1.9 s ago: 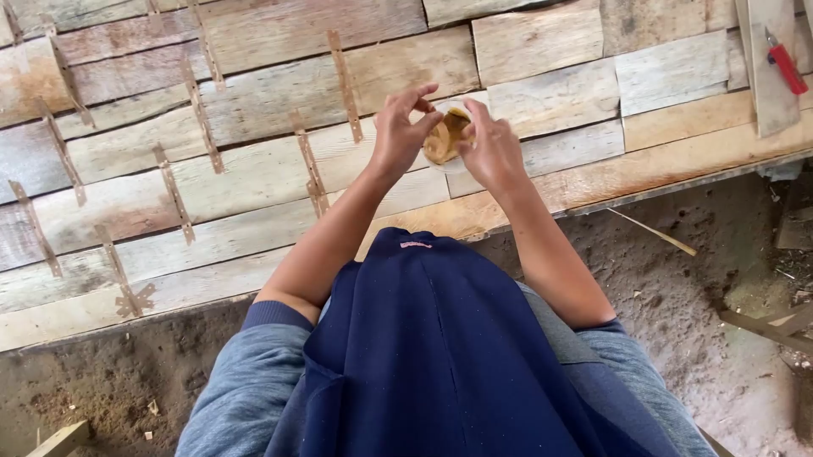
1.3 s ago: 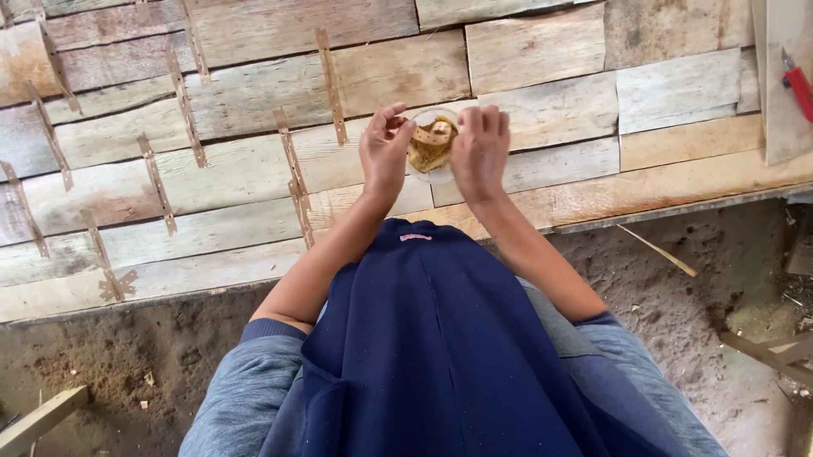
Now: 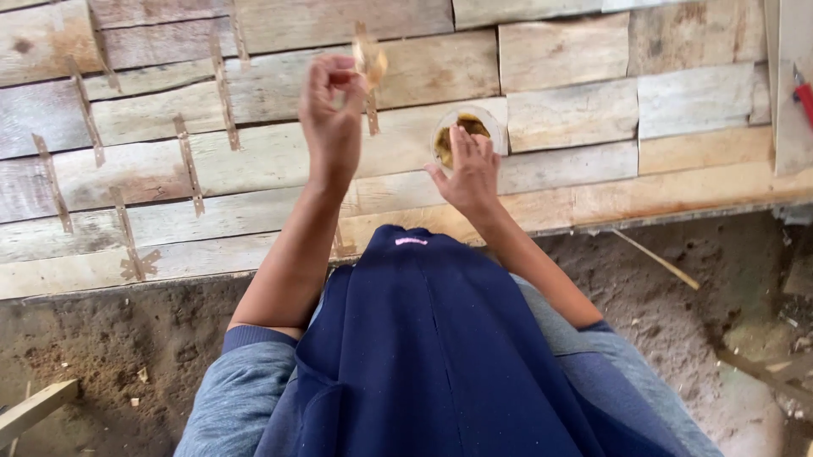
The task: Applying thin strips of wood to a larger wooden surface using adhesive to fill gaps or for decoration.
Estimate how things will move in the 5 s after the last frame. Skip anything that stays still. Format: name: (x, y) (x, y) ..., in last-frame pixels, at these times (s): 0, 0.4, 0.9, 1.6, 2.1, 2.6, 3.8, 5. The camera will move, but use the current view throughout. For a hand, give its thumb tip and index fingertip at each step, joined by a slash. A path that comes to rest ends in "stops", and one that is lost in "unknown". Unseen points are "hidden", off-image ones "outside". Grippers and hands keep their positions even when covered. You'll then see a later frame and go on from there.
short strip of perforated brown tape: (370, 61) (369, 63) outside outside outside outside outside outside
left hand: (362, 81)/(356, 63) (366, 68)/outside outside outside outside outside outside outside
right hand: (428, 166)/(454, 126) (365, 84)/(369, 80) outside outside outside outside outside outside

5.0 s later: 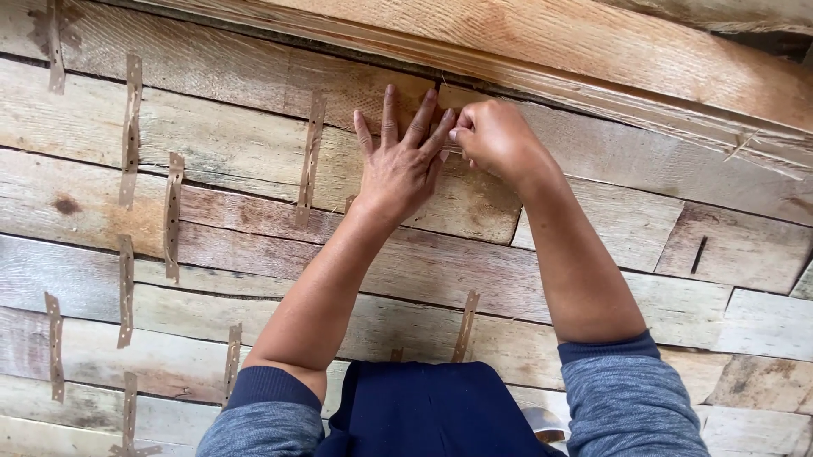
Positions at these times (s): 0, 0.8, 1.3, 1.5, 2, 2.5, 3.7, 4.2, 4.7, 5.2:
clear plastic cup with yellow sponge: (544, 429) (544, 429) (544, 429) (544, 429) (544, 429) (544, 429) (544, 429) (544, 429) outside outside
short strip of perforated brown tape: (452, 137) (487, 106) (487, 100) (498, 110) (424, 229) (409, 456) outside outside outside outside
left hand: (450, 153)/(451, 111) (438, 135)/(429, 94) (430, 133)/(416, 92) (433, 131)/(408, 85) (430, 204)/(424, 172) (402, 351)/(400, 335) outside/(456, 441) outside outside outside
right hand: (460, 135)/(459, 145) (443, 120)/(486, 111) (455, 113)/(491, 95) (484, 115)/(487, 105) (423, 214)/(424, 198) (398, 341)/(401, 357) outside outside outside outside

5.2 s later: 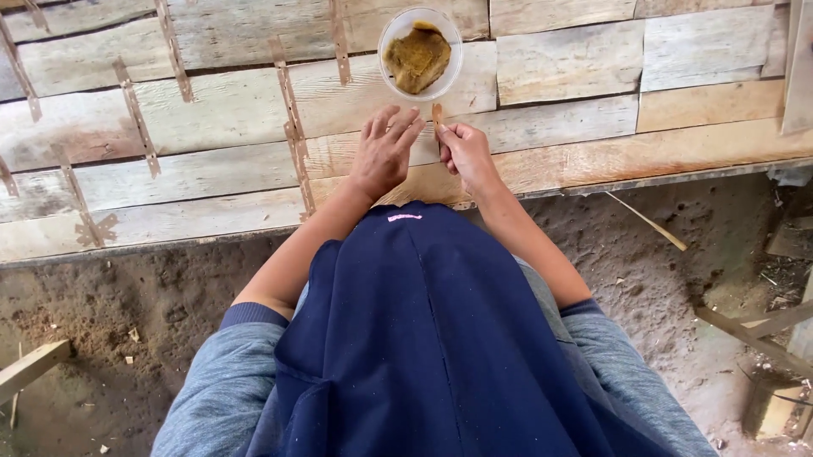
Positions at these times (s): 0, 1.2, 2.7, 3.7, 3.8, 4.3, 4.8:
short strip of perforated brown tape: (438, 123) (436, 126) (399, 123) stops
left hand: (403, 139)/(422, 122) (423, 139)/(438, 112) (400, 164)/(416, 157) (46, 273)/(29, 257) (16, 262)/(5, 245) outside outside
right hand: (444, 128)/(438, 139) (435, 142)/(445, 159) (427, 145)/(442, 143) (20, 268)/outside outside outside outside

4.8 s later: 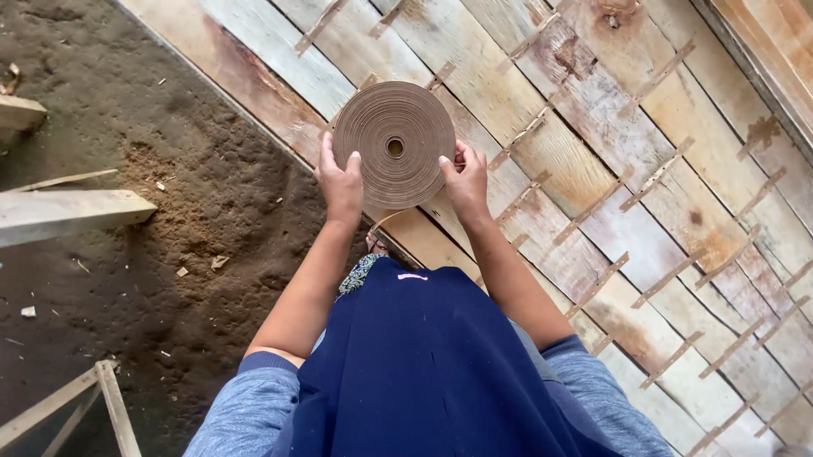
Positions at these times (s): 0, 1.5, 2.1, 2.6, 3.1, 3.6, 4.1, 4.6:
large roll of brown paper tape: (394, 146) (692, 373) (703, 398) outside outside outside (583, 404) outside
long strip of perforated brown tape: hidden (585, 393) (634, 393) (598, 433) outside outside (610, 377) outside
left hand: (358, 158)/(332, 133) (610, 369)/(638, 335) (625, 356)/(630, 321) (611, 370)/(631, 372) (586, 403)/(620, 400) (622, 399)/(608, 358) (556, 319)/(546, 307) (603, 362)/(588, 349)
right hand: (439, 160)/(454, 143) (630, 357)/(626, 344) (627, 402)/(633, 389) outside outside outside/(663, 454) (626, 422)/(616, 410) (638, 405)/(664, 388)

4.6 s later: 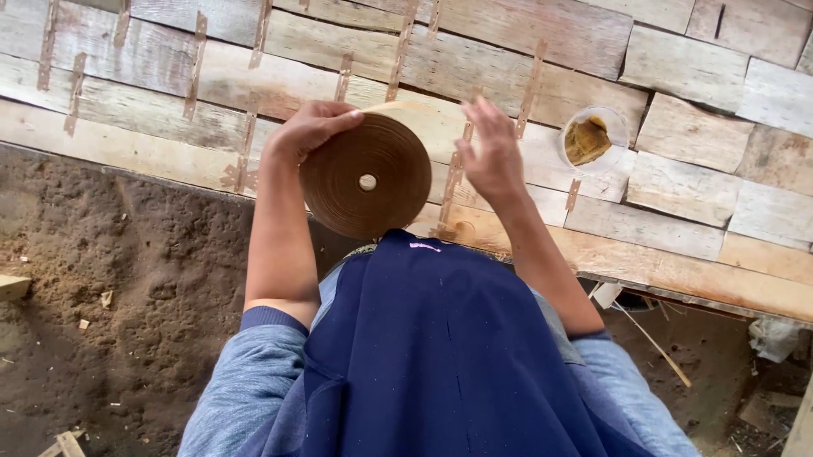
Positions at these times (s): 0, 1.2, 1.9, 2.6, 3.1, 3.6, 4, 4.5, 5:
large roll of brown paper tape: (366, 176) (352, 148) (365, 100) stops
long strip of perforated brown tape: (460, 228) (445, 180) (501, 127) (548, 138) (496, 190) (494, 139) (496, 45) outside outside
left hand: (360, 114)/(361, 118) (364, 98)/(370, 104) (495, 150)/(510, 132) (506, 168)/(499, 191) (529, 119)/(523, 149) unknown
right hand: (456, 138)/(462, 102) (431, 93)/(435, 103) (534, 102)/(526, 86) (534, 178)/(529, 145) (500, 190)/(507, 154) (637, 29)/(570, 32) outside outside outside

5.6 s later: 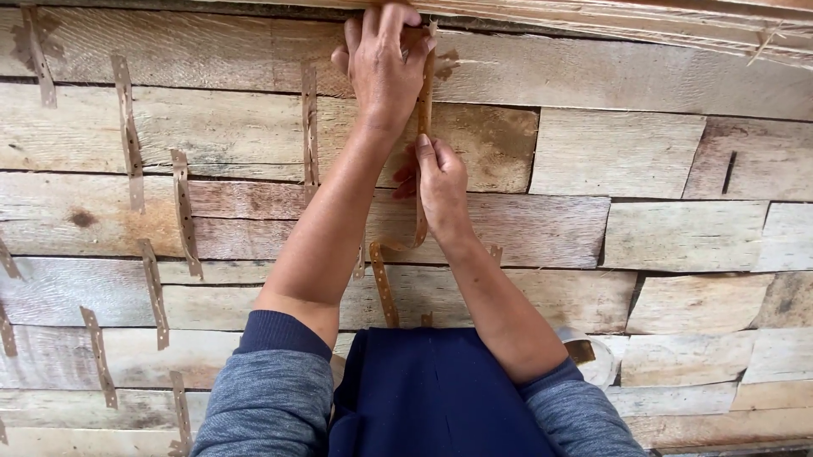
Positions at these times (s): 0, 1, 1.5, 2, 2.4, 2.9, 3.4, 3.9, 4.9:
long strip of perforated brown tape: (423, 165) (418, 194) (418, 194) (423, 205) (445, 198) (413, 215) stops
left hand: (428, 35)/(414, 21) (429, 85)/(435, 49) (432, 110)/(436, 47) (432, 119)/(437, 44) (438, 124)/(428, 31) (433, 134)/(414, 48) (423, 131)/(417, 50) (426, 133)/(416, 51) (439, 140)/(423, 46)
right hand: (420, 140)/(407, 150) (414, 141)/(401, 157) (415, 137)/(403, 157) (418, 143)/(414, 159) (447, 89)/(476, 88) (432, 71)/(440, 42) (429, 58)/(423, 25) (432, 53)/(442, 39) (422, 112)/(461, 51)

